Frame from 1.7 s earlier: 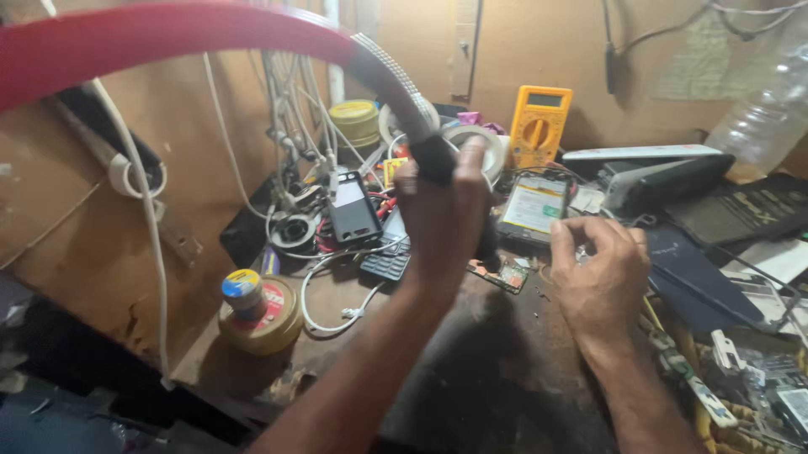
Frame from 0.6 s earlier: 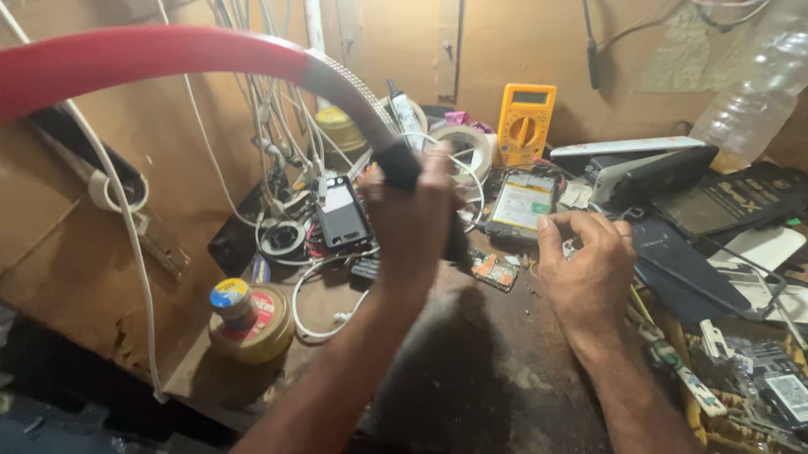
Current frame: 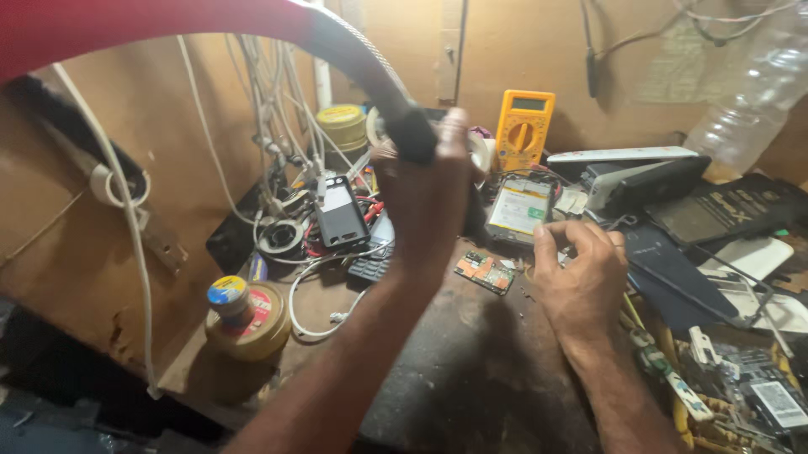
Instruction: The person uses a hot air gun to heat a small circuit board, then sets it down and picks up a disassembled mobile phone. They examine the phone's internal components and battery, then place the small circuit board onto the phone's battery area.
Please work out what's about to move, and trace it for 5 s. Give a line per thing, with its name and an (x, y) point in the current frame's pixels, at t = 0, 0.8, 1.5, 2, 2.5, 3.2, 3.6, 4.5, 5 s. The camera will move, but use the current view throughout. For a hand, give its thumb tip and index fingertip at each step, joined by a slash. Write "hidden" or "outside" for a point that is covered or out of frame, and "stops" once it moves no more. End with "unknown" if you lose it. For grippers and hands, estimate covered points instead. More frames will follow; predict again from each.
black hot air gun with red hose: (428, 160) (432, 167) (434, 176) (413, 164) (406, 175) (404, 174) (405, 170) (430, 178) (424, 173)
left hand: (457, 121)/(464, 149) (460, 122)/(469, 157) (459, 133)/(461, 160) (442, 121)/(445, 145) (435, 132)/(442, 156) (431, 132)/(437, 156) (437, 130)/(441, 158) (454, 129)/(454, 159) (453, 134)/(458, 165)
right hand: (539, 231)/(547, 235) (544, 225)/(554, 228) (537, 223)/(547, 228) (538, 223)/(548, 228) (542, 219)/(552, 227) (627, 250)/(623, 241) (616, 241)/(618, 240) (590, 229)/(591, 230) (581, 209)/(588, 208)

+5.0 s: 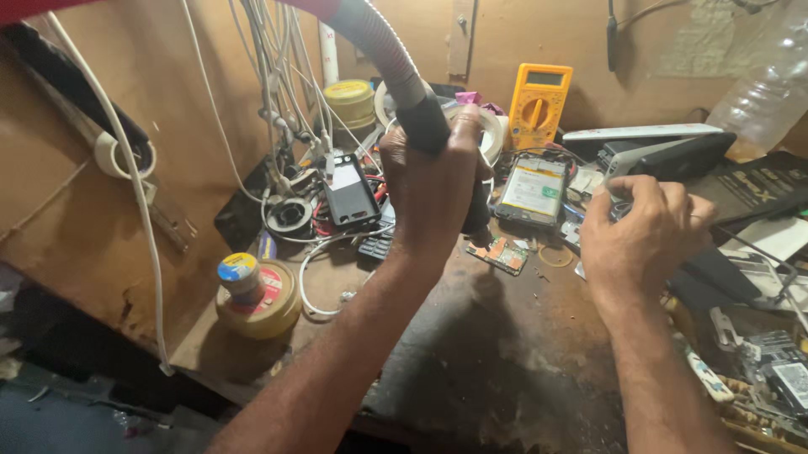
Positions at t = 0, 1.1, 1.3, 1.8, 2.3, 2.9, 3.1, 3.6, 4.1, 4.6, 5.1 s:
black hot air gun with red hose: (442, 159) (423, 145) (445, 156) (423, 147) (450, 156) (447, 157) (431, 146) (452, 170) (427, 151) (465, 175) (423, 155)
left hand: (473, 116)/(478, 150) (457, 103)/(469, 122) (466, 101)/(474, 124) (456, 102)/(465, 126) (473, 103)/(478, 121) (475, 109)/(480, 127) (462, 107)/(471, 131) (472, 119)/(477, 156) (464, 108)/(473, 135) (483, 118)/(490, 130) (465, 111)/(475, 139)
right hand: (606, 199)/(613, 198) (600, 205)/(606, 208) (599, 203)/(606, 205) (599, 206)/(604, 209) stops

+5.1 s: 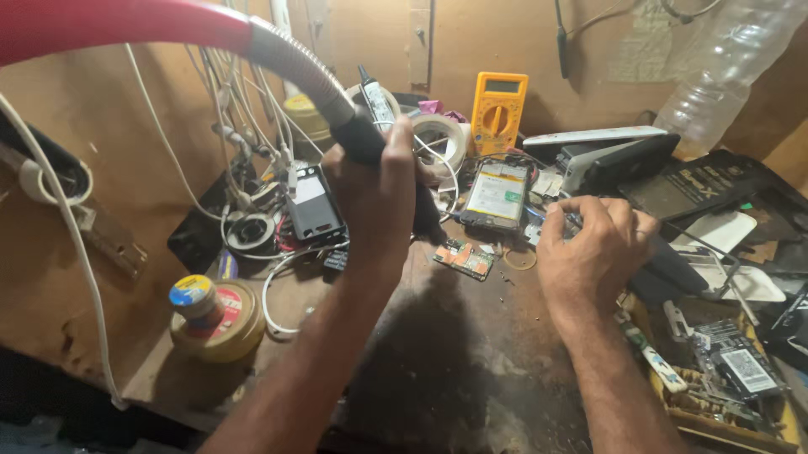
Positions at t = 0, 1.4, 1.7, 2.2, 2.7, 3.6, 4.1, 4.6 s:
black hot air gun with red hose: (383, 168) (420, 181) (425, 185) (392, 176) (414, 181) (429, 191) (406, 185) (416, 194)
left hand: (421, 123)/(432, 149) (433, 121)/(442, 140) (438, 131)/(447, 147) (427, 130)/(433, 154) (435, 140)/(443, 159) (447, 136)/(453, 156) (435, 133)/(442, 164) (433, 140)/(435, 173)

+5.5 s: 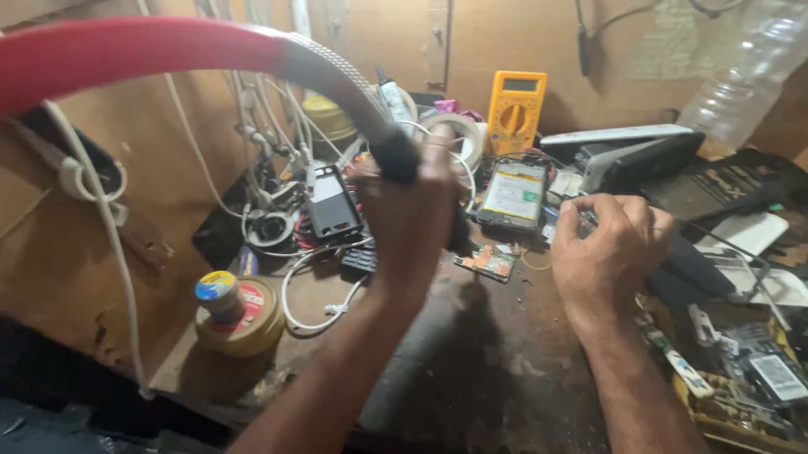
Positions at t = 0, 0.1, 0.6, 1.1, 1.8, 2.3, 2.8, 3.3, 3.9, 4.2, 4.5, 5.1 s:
black hot air gun with red hose: (415, 180) (415, 175) (433, 185) (438, 172) (415, 180) (420, 181) (411, 178) (445, 174) (461, 177) (464, 185) (463, 184) (452, 178)
left hand: (434, 124)/(436, 155) (437, 131)/(442, 157) (453, 131)/(455, 161) (469, 121)/(478, 145) (449, 125)/(456, 146) (444, 132)/(444, 166) (444, 123)/(451, 154) (472, 124)/(477, 149) (480, 124)/(485, 148) (483, 127)/(488, 150) (485, 130)/(488, 160) (474, 130)/(480, 135)

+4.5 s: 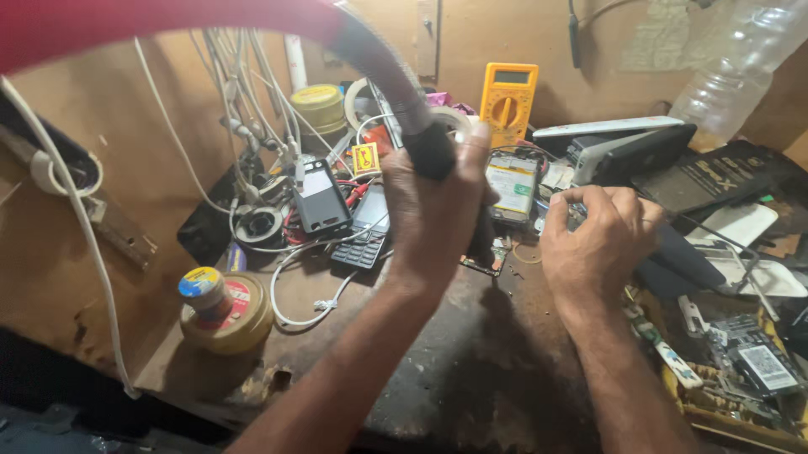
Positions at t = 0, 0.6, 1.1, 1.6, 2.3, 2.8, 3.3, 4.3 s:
black hot air gun with red hose: (447, 178) (436, 171) (403, 162) (408, 166) (386, 157) (390, 152) (418, 170) (436, 178)
left hand: (468, 122)/(472, 152) (457, 122)/(464, 127) (441, 102)/(443, 135) (430, 113)/(435, 146) (415, 115)/(423, 152) (415, 110)/(418, 142) (450, 109)/(452, 140) (463, 116)/(468, 125)

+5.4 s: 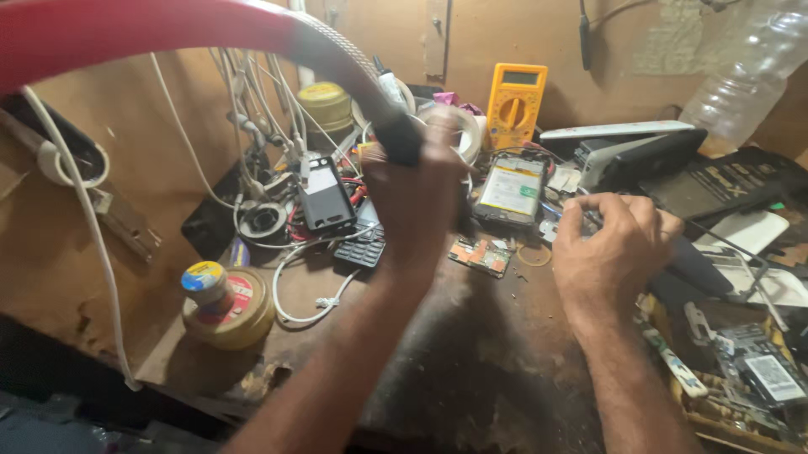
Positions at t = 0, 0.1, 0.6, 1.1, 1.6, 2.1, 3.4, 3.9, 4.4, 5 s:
black hot air gun with red hose: (418, 163) (399, 164) (403, 161) (414, 169) (408, 167) (433, 196) (448, 163) hidden hidden hidden
left hand: (447, 117)/(455, 134) (436, 108)/(445, 140) (430, 119)/(435, 152) (433, 110)/(440, 147) (438, 111)/(438, 146) (459, 135)/(460, 183) (453, 228)/(435, 223) (148, 214)/(170, 196) (273, 196)/(273, 190) (364, 185)/(361, 181)
right hand: (573, 206)/(580, 211) (575, 205)/(582, 213) (570, 206)/(576, 214) (571, 206)/(575, 211) (567, 207)/(574, 213) (571, 200)/(580, 201) (471, 152)/(444, 183) (548, 176)/(545, 184) (559, 172)/(557, 184) (556, 197)/(552, 206)

